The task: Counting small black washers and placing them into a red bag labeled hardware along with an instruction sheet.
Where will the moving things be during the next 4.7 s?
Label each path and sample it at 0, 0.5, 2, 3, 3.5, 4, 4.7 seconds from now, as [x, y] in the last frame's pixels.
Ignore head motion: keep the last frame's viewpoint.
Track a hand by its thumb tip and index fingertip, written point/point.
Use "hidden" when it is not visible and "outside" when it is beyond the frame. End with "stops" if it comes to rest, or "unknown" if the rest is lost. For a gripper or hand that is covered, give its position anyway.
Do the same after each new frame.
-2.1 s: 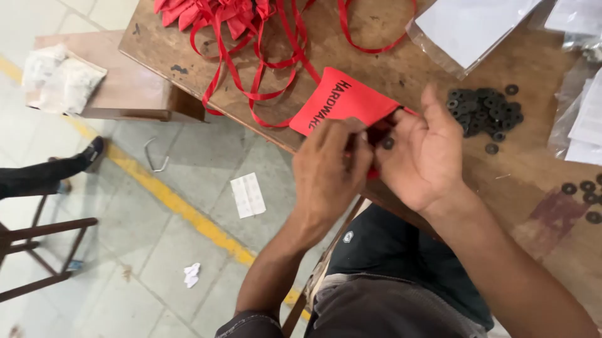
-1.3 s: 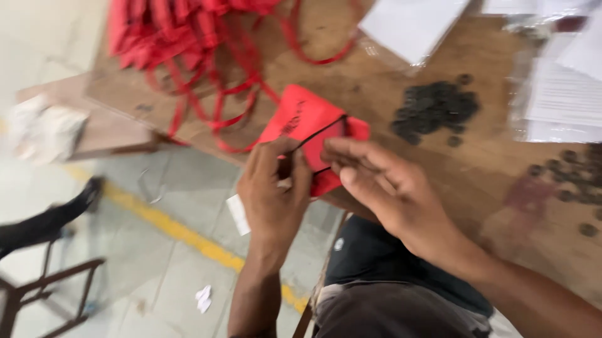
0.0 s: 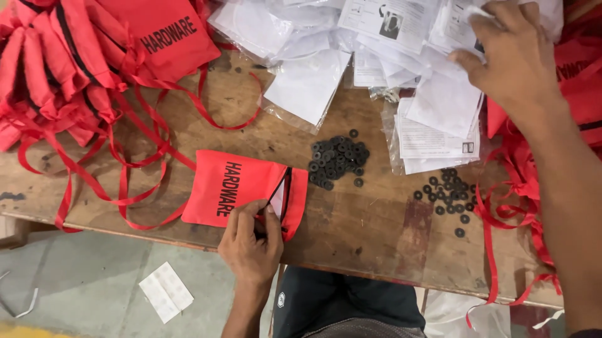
plastic packets with instruction sheets: [466, 28] [453, 111] [373, 201] [373, 208] [381, 222] [384, 213] [497, 206]
left hand: [266, 206]/[262, 203] [322, 215]/[292, 173] [352, 210]/[354, 185] [359, 219]/[359, 198] [351, 211]/[367, 213] [337, 211]/[366, 202] [375, 237]/[370, 208]
right hand: [483, 46]/[479, 31] [496, 111]/[491, 110] [400, 197]/[392, 177] [402, 231]/[409, 155] [433, 185]/[430, 166] [422, 237]/[389, 234] [508, 206]/[493, 194]

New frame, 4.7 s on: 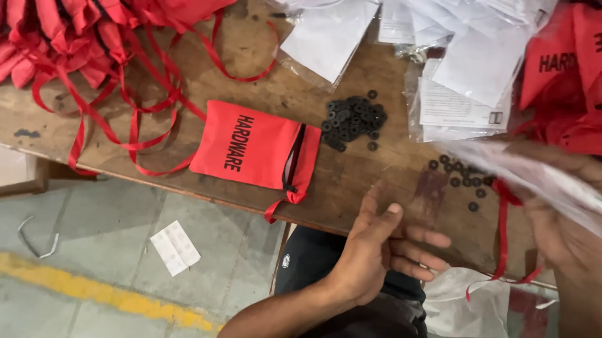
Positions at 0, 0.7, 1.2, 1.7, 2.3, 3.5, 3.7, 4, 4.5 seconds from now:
red HARDWARE zip bag: [256, 148] [256, 148] [256, 148] [256, 148] [256, 148] [251, 136] stops
plastic packets with instruction sheets: [531, 180] [431, 200] [434, 192] [438, 205] [432, 231] [315, 176] [308, 175] [312, 176] [303, 157]
left hand: [393, 201]/[389, 175] [402, 230]/[410, 192] [362, 193]/[402, 177] [409, 214]/[422, 200] [382, 230]/[385, 233] [287, 156]/[282, 151] [290, 155]/[283, 147] [289, 163]/[283, 148] [286, 166]/[286, 147]
right hand: [544, 181]/[528, 168] [474, 238]/[454, 198] [495, 203]/[463, 190] [521, 212]/[508, 198] [473, 267]/[452, 235] [321, 177]/[313, 146] [310, 165]/[298, 144] [299, 154]/[302, 144] [298, 169]/[311, 104]

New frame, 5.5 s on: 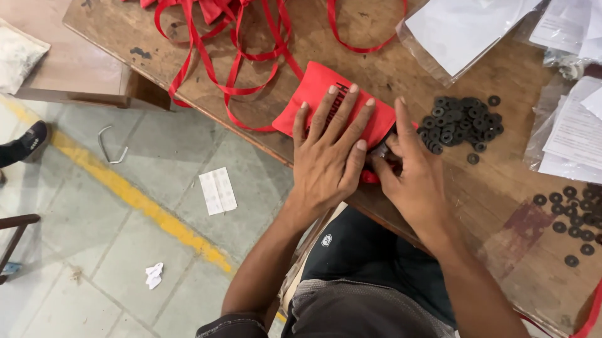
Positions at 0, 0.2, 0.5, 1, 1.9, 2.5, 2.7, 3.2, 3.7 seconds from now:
red HARDWARE zip bag: [331, 108] [325, 107] [339, 115] [337, 117] [331, 116] [344, 120] [335, 120] [331, 119] [331, 122]
left hand: [362, 141]/[368, 99] [365, 148]/[373, 107] [349, 146]/[359, 101] [342, 152]/[358, 106] [345, 157]/[354, 108] [336, 162]/[331, 139] [347, 188]/[338, 169] [353, 182]/[348, 176] [351, 185]/[343, 170]
right hand: [373, 160]/[406, 99] [376, 147]/[401, 90] [383, 161]/[408, 105] [395, 165]/[390, 139] [414, 150]/[399, 138] [367, 191]/[371, 171] [365, 187]/[366, 170] [363, 181]/[360, 175] [361, 185]/[353, 173]

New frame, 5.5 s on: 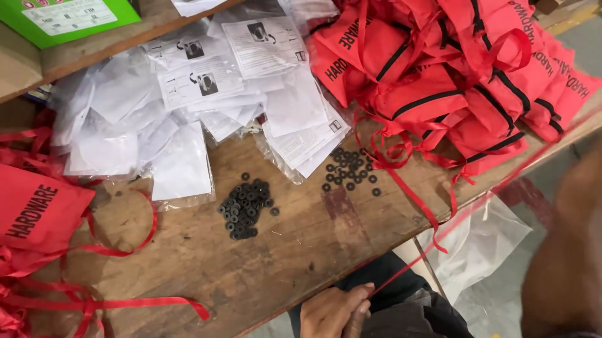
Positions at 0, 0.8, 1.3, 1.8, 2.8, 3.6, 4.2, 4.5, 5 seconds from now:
small black washer: hidden hidden hidden hidden hidden [269, 260] [262, 266] [262, 268] [257, 270]
left hand: [366, 298]/[364, 289] [345, 288]/[345, 278] [337, 290]/[338, 279] [343, 281]/[344, 268] [216, 300]/[212, 270] [229, 282]/[249, 245] [221, 285]/[257, 244] stops

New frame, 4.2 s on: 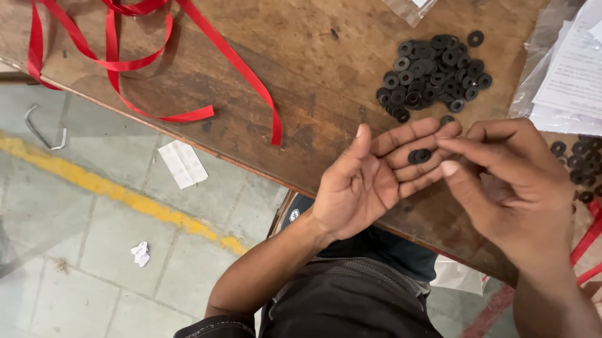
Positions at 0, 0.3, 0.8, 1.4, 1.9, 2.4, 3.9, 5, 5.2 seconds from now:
small black washer: [418, 157] [418, 160] [415, 158] [388, 162] [366, 165] [369, 169] [363, 169] [351, 172] [352, 172]
small black washer: [447, 121] [447, 121] [447, 121] [447, 121] [427, 147] [407, 172] [400, 172] [390, 171] [394, 171]
small black washer: hidden hidden hidden hidden hidden hidden [423, 147] [368, 149] [371, 150]
left hand: [358, 121]/[434, 122] [358, 121]/[437, 124] [357, 122]/[436, 127] [380, 148]/[395, 120] [308, 114]/[396, 83] [301, 117]/[396, 85] [286, 131]/[382, 82] [279, 146]/[359, 86] [281, 144]/[364, 88]
right hand: [447, 165]/[447, 142] [435, 173]/[441, 147] [529, 182]/[533, 178] [484, 144]/[491, 125] [455, 127]/[461, 121] [412, 170]/[418, 156] [430, 154]/[431, 144] [424, 102]/[434, 80] [437, 102]/[443, 90]

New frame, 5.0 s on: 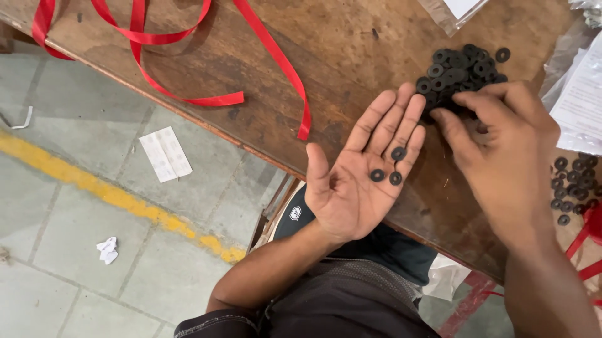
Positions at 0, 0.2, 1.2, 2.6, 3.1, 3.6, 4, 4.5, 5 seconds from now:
small black washer: [377, 176] [378, 176] [375, 178] [378, 181] [383, 186] [383, 186] [379, 181] [383, 183] [386, 186]
small black washer: [395, 178] [397, 180] [393, 181] [396, 184] [400, 191] [401, 193] [397, 185] [401, 187] [403, 192]
small black washer: [398, 154] [400, 156] [395, 157] [399, 161] [409, 169] [408, 171] [400, 161] [405, 164] [408, 169]
small black washer: hidden hidden [375, 156] [378, 159] [388, 164] [388, 164] [378, 159] [385, 161] [389, 165]
small black washer: hidden hidden hidden hidden [450, 149] [431, 151] [418, 140] [426, 142] [430, 149]
small black washer: hidden hidden hidden hidden hidden hidden hidden [459, 120] [403, 141]
left hand: [307, 143]/[390, 91] [309, 141]/[394, 94] [308, 144]/[391, 95] [313, 146]/[397, 99] [320, 137]/[416, 106] [322, 136]/[418, 110] [316, 141]/[400, 103] [322, 138]/[410, 104] [325, 136]/[418, 107]
right hand: [445, 115]/[458, 95] [456, 116]/[463, 106] [473, 127]/[479, 110] [448, 123]/[457, 103] [470, 152]/[469, 140] [495, 143]/[502, 139] [465, 132]/[471, 114] [467, 131]/[471, 119] [460, 160]/[462, 139]

